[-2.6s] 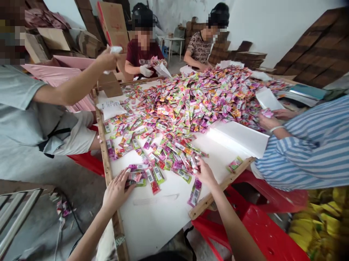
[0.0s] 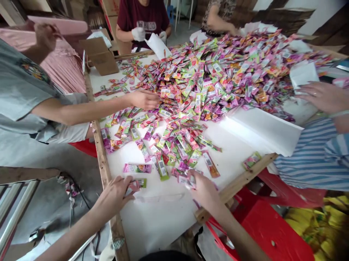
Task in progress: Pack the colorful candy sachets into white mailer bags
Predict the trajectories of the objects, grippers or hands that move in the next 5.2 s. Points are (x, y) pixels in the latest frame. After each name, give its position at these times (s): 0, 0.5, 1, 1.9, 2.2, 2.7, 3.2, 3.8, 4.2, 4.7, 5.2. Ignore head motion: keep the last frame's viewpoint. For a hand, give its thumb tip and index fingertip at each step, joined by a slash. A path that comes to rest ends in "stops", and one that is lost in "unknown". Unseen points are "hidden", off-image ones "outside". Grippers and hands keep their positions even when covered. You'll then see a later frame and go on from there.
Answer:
bunch of colorful candy sachets: (191, 180) (221, 164) (214, 163) (206, 148) (207, 141) (172, 124) (192, 118) (183, 107) (178, 102) (208, 105) (178, 120)
left hand: (133, 186)/(131, 184) (142, 170)/(136, 169) (167, 137)/(161, 137) (176, 118)/(171, 115) (172, 114)/(168, 114) (149, 130)/(146, 132) (146, 125)/(140, 126) (144, 119)/(143, 121) (166, 94)/(164, 92) (165, 97)/(162, 96) (174, 120)/(173, 125)
right hand: (192, 183)/(189, 177) (215, 167)/(217, 159) (212, 167)/(210, 164) (205, 156)/(200, 149) (204, 149)/(198, 139) (181, 125)/(175, 124) (186, 126)/(185, 118) unknown

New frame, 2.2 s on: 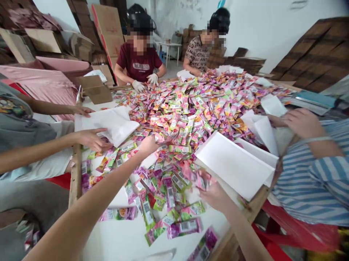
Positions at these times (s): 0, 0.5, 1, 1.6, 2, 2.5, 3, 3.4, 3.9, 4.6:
bunch of colorful candy sachets: (196, 176) (161, 154) (180, 149) (171, 137) (167, 131) (194, 137) (165, 154) (188, 134) (190, 125) (183, 155)
left hand: (160, 145)/(157, 143) (133, 166)/(131, 167) (132, 158)/(126, 159) (130, 153)/(129, 154) (155, 124)/(153, 122) (153, 127)/(150, 127) (160, 155)/(160, 158) (152, 132)/(148, 135) (156, 124)/(153, 125) (149, 168)/(143, 168)
right hand: (194, 186)/(187, 174) (170, 156)/(164, 154) (174, 157)/(173, 149) unknown

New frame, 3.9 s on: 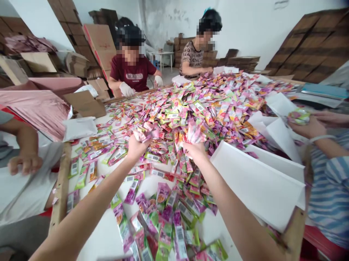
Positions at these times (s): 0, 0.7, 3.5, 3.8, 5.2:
bunch of colorful candy sachets: (192, 136) (187, 177) outside outside outside
left hand: (152, 140)/(149, 140) (147, 197)/(140, 199) outside outside outside
right hand: (179, 144)/(182, 141) (184, 192)/(183, 180) outside outside unknown

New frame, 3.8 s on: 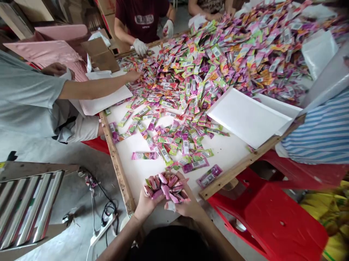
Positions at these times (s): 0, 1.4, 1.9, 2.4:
bunch of colorful candy sachets: (165, 188) (166, 185) (170, 185) (172, 182)
left hand: (168, 194)/(164, 181) (166, 188)/(162, 181) (165, 187)/(160, 179) (175, 189)/(167, 179)

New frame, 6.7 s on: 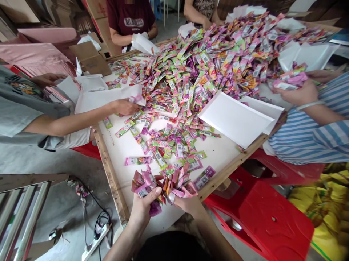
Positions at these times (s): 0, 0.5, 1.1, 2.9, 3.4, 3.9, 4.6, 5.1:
bunch of colorful candy sachets: (164, 186) (169, 187) (166, 186) (177, 205) (171, 206) (167, 184) stops
left hand: (160, 187)/(158, 177) (173, 196)/(166, 193) (158, 188)/(150, 180) (177, 226)/(175, 221) (166, 213)/(166, 214) (156, 188)/(153, 179) (168, 194)/(164, 189) (172, 197)/(165, 193)
right hand: (167, 194)/(166, 193) (170, 190)/(170, 185) (170, 193)/(170, 186) (172, 191)/(176, 185) unknown

